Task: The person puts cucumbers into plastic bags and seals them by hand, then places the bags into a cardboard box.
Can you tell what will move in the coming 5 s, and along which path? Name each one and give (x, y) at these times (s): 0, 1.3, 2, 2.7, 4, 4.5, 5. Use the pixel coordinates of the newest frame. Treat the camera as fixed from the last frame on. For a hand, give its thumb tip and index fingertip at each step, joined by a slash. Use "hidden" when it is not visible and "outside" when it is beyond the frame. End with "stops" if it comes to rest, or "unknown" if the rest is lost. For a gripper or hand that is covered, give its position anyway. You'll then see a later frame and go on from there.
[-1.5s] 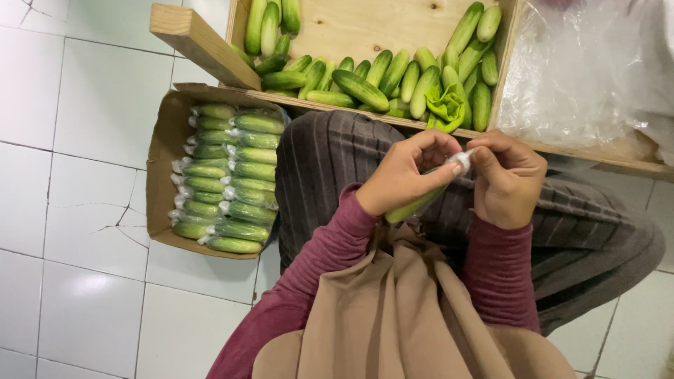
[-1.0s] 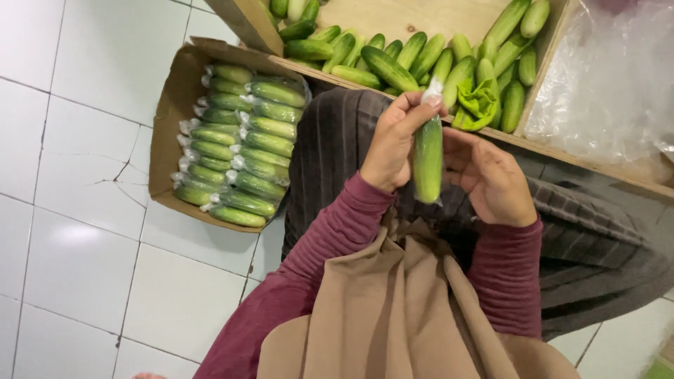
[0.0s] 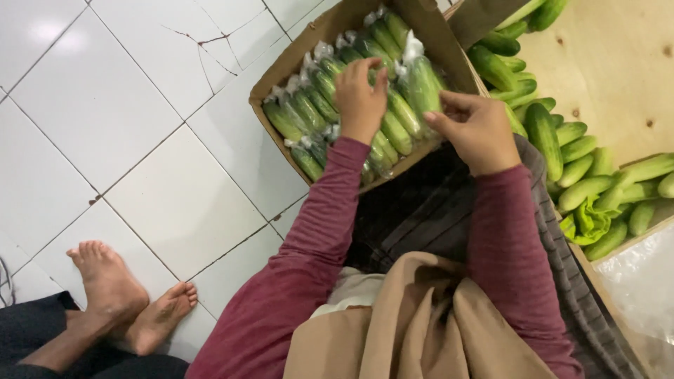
cucumber in knotted plastic bag: (421, 84) (352, 71) stops
lime green cloth: (588, 222) (588, 222) (588, 222) (569, 213) (580, 251) (623, 264) (600, 224)
small green cucumber: (641, 217) (641, 217) (641, 217) (641, 217) (650, 255) (589, 220) (557, 230)
left hand: (388, 70)/(379, 64) (355, 95)/(345, 61) (362, 95)/(353, 70) (625, 221)/(636, 205) (658, 278)/(658, 242) (631, 224)/(606, 202) (593, 220)/(583, 211)
right hand: (425, 115)/(439, 92) (359, 84)/(361, 75) (535, 114)/(553, 95) (543, 226)/(570, 219) (581, 238)/(578, 235) (655, 282)/(666, 283) (623, 226)/(630, 216)

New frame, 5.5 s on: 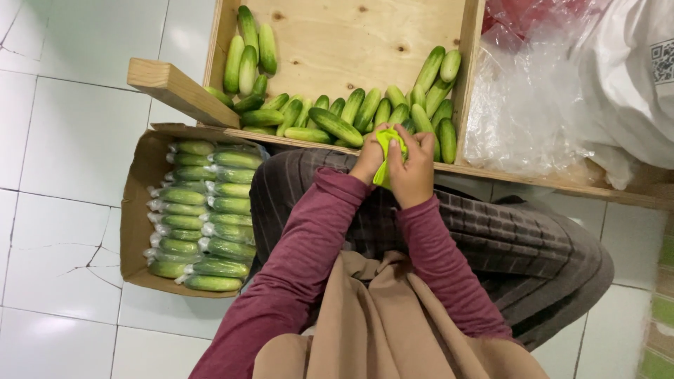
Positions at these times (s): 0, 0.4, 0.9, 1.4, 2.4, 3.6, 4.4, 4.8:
lime green cloth: (389, 151) (402, 140) (389, 140) (375, 159) (395, 134) (388, 143) (376, 146) (379, 137)
small green cucumber: (383, 158) (395, 153) (384, 147) (378, 140) (396, 138) (389, 147) (384, 153) (382, 150)
left hand: (391, 129)/(395, 133) (401, 135)/(406, 131) (389, 127)/(397, 122) (373, 114)/(372, 114) (386, 127)/(395, 128) (381, 120)/(385, 120) (374, 122)/(378, 122) (380, 125)/(385, 125)
right hand: (395, 142)/(397, 125) (409, 130)/(411, 118) (398, 129)/(399, 116) (377, 157)/(388, 135) (397, 144)/(398, 126) (389, 150)/(393, 131) (392, 144)/(385, 131) (391, 135)/(386, 128)

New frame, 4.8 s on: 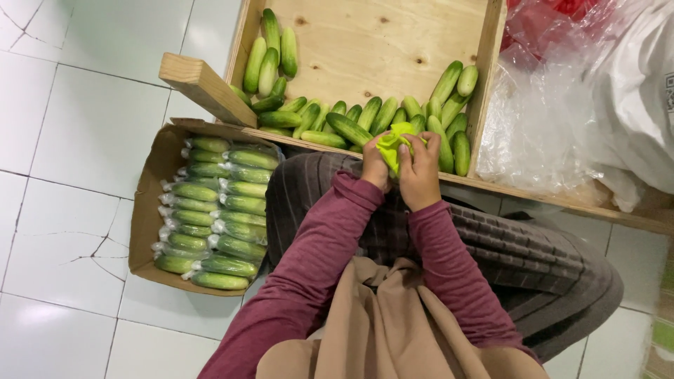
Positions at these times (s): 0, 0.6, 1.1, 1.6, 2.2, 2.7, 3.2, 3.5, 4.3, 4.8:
lime green cloth: (397, 144) (393, 153) (416, 141) (395, 142) (413, 133) (389, 158) (408, 139) (404, 149) (403, 149) (420, 137)
small green cucumber: (393, 158) (393, 157) (408, 159) (392, 156) (402, 161) (392, 151) (402, 161) (399, 159) (398, 158) (411, 158)
left hand: (392, 133)/(397, 133) (388, 129)/(394, 124) (404, 140)/(413, 134) (386, 128)/(392, 122) (403, 137)/(406, 134) (383, 127)/(389, 122) (400, 140)/(401, 136) (399, 135)/(401, 132) (399, 134)/(404, 130) (418, 141)/(419, 142)
right hand: (407, 143)/(401, 136) (395, 158)/(396, 141) (423, 136)/(433, 120) (394, 150)/(394, 143) (417, 131)/(421, 122) (389, 165)/(391, 163) (415, 134)/(418, 132) (409, 146)/(411, 145) (404, 148)/(405, 148) (425, 130)/(427, 131)

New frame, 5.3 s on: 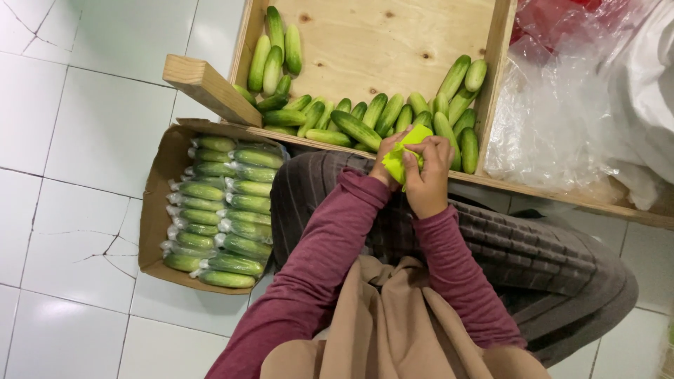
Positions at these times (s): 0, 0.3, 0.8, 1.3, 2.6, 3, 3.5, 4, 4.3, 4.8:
lime green cloth: (405, 151) (430, 137) (428, 141) (413, 153) (441, 151) (454, 147) stops
small green cucumber: (405, 160) (420, 161) (419, 167) (409, 155) (419, 167) (470, 196) (493, 220) (484, 217) (491, 216) (490, 211)
left hand: (411, 127)/(420, 133) (421, 147)/(426, 144) (422, 145)/(431, 139) (403, 129)/(410, 123) (426, 145)/(423, 139) (483, 174)/(477, 162) (525, 149)/(526, 136) (537, 131)/(531, 133) (529, 121)/(509, 115) (535, 131)/(526, 136)
right hand: (410, 148)/(409, 151) (433, 132)/(435, 132) (440, 131)/(435, 132) (415, 154)/(412, 141) (451, 147)/(457, 137) (471, 184)/(477, 170) (496, 213)/(508, 188) (486, 208)/(494, 187) (493, 207)/(501, 186) (492, 201)/(501, 180)

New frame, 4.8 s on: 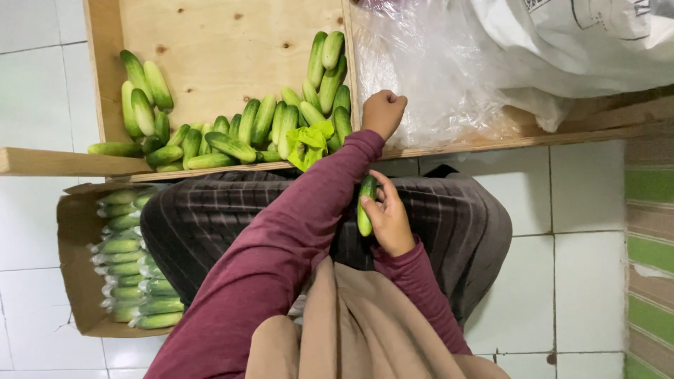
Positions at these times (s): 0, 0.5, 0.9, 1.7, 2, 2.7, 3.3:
small green cucumber: (366, 205) (371, 225) (389, 183) (374, 206) (289, 210) (289, 235) (226, 261)
clear plastic bag: (402, 103) (342, 202) (336, 193) (296, 211) (261, 208) (255, 203) (279, 215)
left hand: (402, 103)/(399, 111) (315, 200)/(312, 211) (290, 207)/(278, 215) (243, 215)/(234, 224) (230, 221)/(229, 162) (261, 210)/(237, 206) (280, 226)/(241, 181)
right hand: (364, 196)/(371, 170) (415, 193)/(370, 190) (406, 159)/(379, 167) (367, 169)/(377, 173) (260, 211)/(272, 203) (294, 239)/(314, 207) (226, 271)/(250, 252)

